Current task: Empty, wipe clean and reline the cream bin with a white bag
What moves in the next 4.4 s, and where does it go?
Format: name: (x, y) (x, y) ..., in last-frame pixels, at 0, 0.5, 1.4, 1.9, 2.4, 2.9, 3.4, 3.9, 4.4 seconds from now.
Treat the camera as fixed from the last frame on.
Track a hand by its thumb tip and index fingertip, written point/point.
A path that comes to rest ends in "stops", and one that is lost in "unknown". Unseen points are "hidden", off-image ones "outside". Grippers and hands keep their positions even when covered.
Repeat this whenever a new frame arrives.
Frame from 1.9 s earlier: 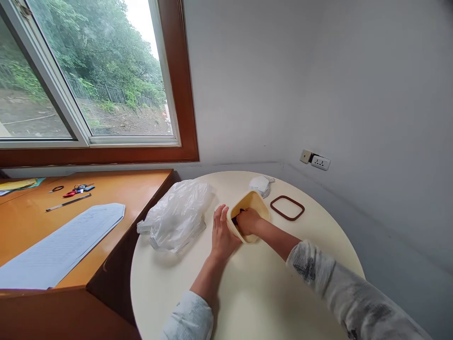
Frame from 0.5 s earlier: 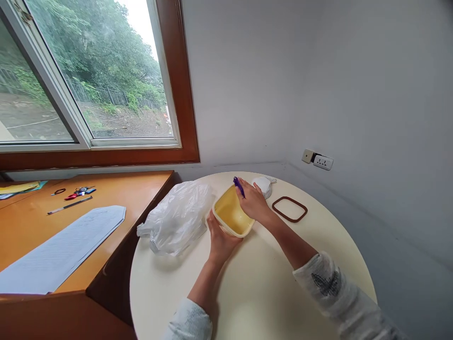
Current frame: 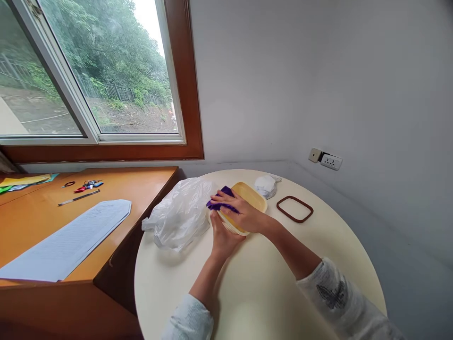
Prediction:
cream plastic bin: (241, 208) (231, 206) (246, 209) (237, 207) (230, 204) (230, 203) (233, 203) (231, 201) (230, 191)
purple cleaning cloth: (222, 200) (239, 223) (253, 182) (258, 209) (265, 225) (287, 224) (293, 224) (298, 218) (284, 221)
brown bin rim ring: (294, 209) (294, 209) (294, 209) (294, 209) (294, 209) (294, 209) (301, 207) (310, 198) (292, 195)
left hand: (245, 229)/(221, 205) (240, 225)/(215, 203) (252, 230)/(230, 203) (249, 225)/(222, 204) (245, 220)/(213, 204) (243, 219)/(208, 204) (243, 221)/(212, 203) (238, 220)/(218, 207) (242, 223)/(239, 210)
right hand: (221, 208)/(208, 205) (239, 219)/(232, 230) (254, 178)/(243, 181) (258, 219)/(249, 204) (268, 207)/(258, 216) (287, 216)/(284, 218) (293, 221)/(293, 220) (297, 216)/(298, 214) (282, 215)/(281, 213)

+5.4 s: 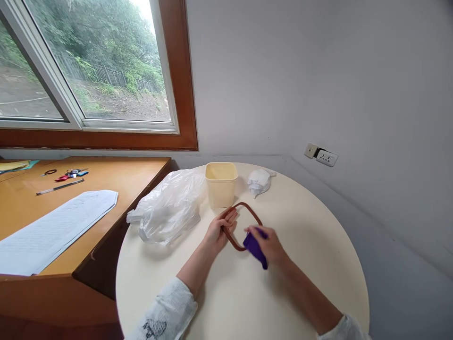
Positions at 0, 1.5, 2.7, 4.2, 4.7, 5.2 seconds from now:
purple cleaning cloth: (256, 246) (245, 246) (259, 231) (284, 213) (287, 213) (289, 214)
left hand: (230, 226)/(233, 208) (229, 222)/(230, 209) (228, 228)/(229, 209) (228, 219)/(228, 213) (229, 215)/(229, 212) (231, 214)/(231, 211)
right hand: (253, 225)/(248, 230) (243, 239)/(234, 244) (255, 229)/(252, 214) (284, 209)/(284, 205) (291, 208)/(294, 199) (295, 210)/(300, 201)

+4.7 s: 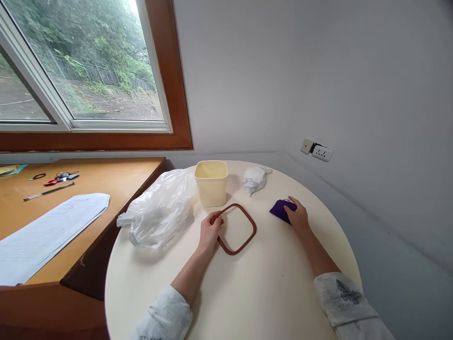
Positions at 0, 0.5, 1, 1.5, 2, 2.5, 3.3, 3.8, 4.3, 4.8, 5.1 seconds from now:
cream plastic bin: (212, 182) (212, 182) (212, 182) (212, 182) (212, 182) (212, 182) (216, 189) (226, 195) stops
brown bin rim ring: (235, 229) (236, 229) (236, 224) (271, 201) (288, 211) (288, 214) stops
large loose white plastic bag: (159, 208) (159, 208) (159, 208) (159, 208) (159, 208) (159, 208) (159, 208) (159, 208) (165, 209) (180, 260) (187, 266)
left hand: (222, 216)/(223, 212) (223, 215)/(224, 211) (223, 212)/(223, 209) (224, 213)/(225, 208) (223, 214)/(224, 211) (214, 211)/(214, 208) (220, 185)/(223, 186) (201, 198)/(197, 192) (178, 235)/(178, 239) (221, 242)/(219, 250) (192, 268)/(202, 224)
right hand: (286, 206)/(289, 197) (290, 208)/(295, 198) (255, 219)/(254, 215) (287, 212)/(287, 221) (303, 219)/(303, 227) (304, 216)/(308, 231) (302, 214)/(300, 226) (299, 215)/(300, 228) (263, 234)/(267, 244) (216, 251)/(213, 238) unknown

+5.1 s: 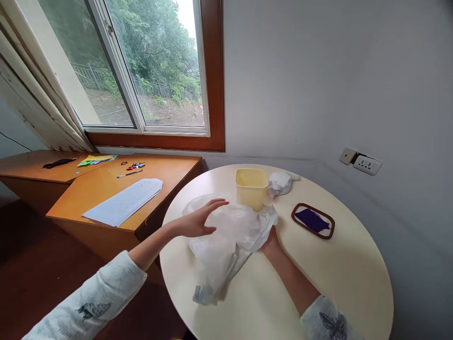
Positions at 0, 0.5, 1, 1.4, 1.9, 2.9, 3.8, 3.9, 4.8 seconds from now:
large loose white plastic bag: (215, 234) (220, 243) (220, 241) (224, 239) (218, 237) (216, 240) (220, 242) (221, 242) (229, 252)
left hand: (220, 232)/(229, 205) (219, 257)/(225, 219) (221, 246)/(225, 220) (219, 235)/(223, 218) (215, 228)/(219, 219) (219, 222)/(222, 210) (212, 212)/(211, 210) (223, 208)/(224, 202) (215, 267)/(223, 233)

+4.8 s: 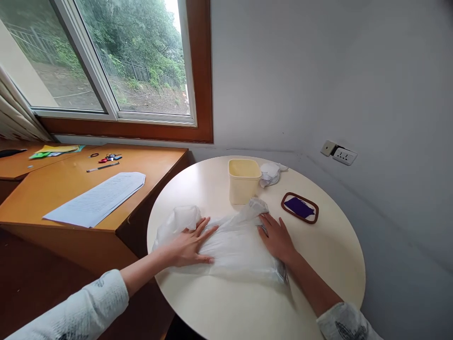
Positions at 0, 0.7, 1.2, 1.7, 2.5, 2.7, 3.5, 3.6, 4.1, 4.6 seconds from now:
large loose white plastic bag: (225, 245) (224, 244) (227, 246) (228, 232) (228, 224) (229, 226) (231, 228) (231, 228) (256, 162) (287, 128)
left hand: (212, 261)/(217, 226) (216, 246)/(224, 229) (219, 236)/(223, 219) (214, 236)/(224, 220) (206, 222)/(210, 223) (206, 229)/(216, 219) (208, 232)/(217, 221) (201, 230)/(207, 228) (198, 166)/(205, 166) (252, 163)/(250, 155)
right hand: (261, 227)/(260, 217) (224, 221)/(223, 210) (228, 255)/(228, 224) (252, 241)/(234, 227) (269, 232)/(256, 234) (265, 221)/(254, 224) (255, 238)/(246, 213) (260, 238)/(249, 223) (305, 166)/(294, 156) (315, 104)/(314, 107)

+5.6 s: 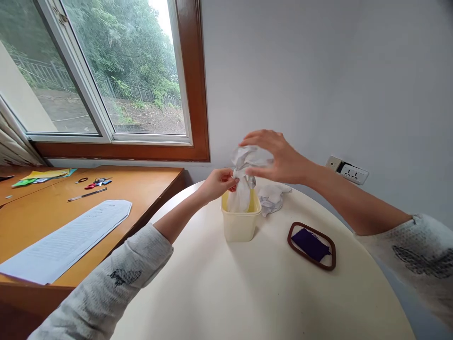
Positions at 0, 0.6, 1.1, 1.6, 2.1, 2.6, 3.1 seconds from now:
large loose white plastic bag: (244, 177) (239, 178) (241, 182) (242, 196) (244, 218) (246, 228) (240, 214)
left hand: (243, 179)/(238, 184) (235, 189)/(243, 182) (221, 159)/(234, 167) (196, 204)/(208, 181) (203, 219)/(210, 202) (231, 216)/(230, 219) (227, 185)/(217, 187)
right hand: (251, 167)/(243, 149) (247, 178)/(242, 171) (266, 152)/(258, 161) unknown

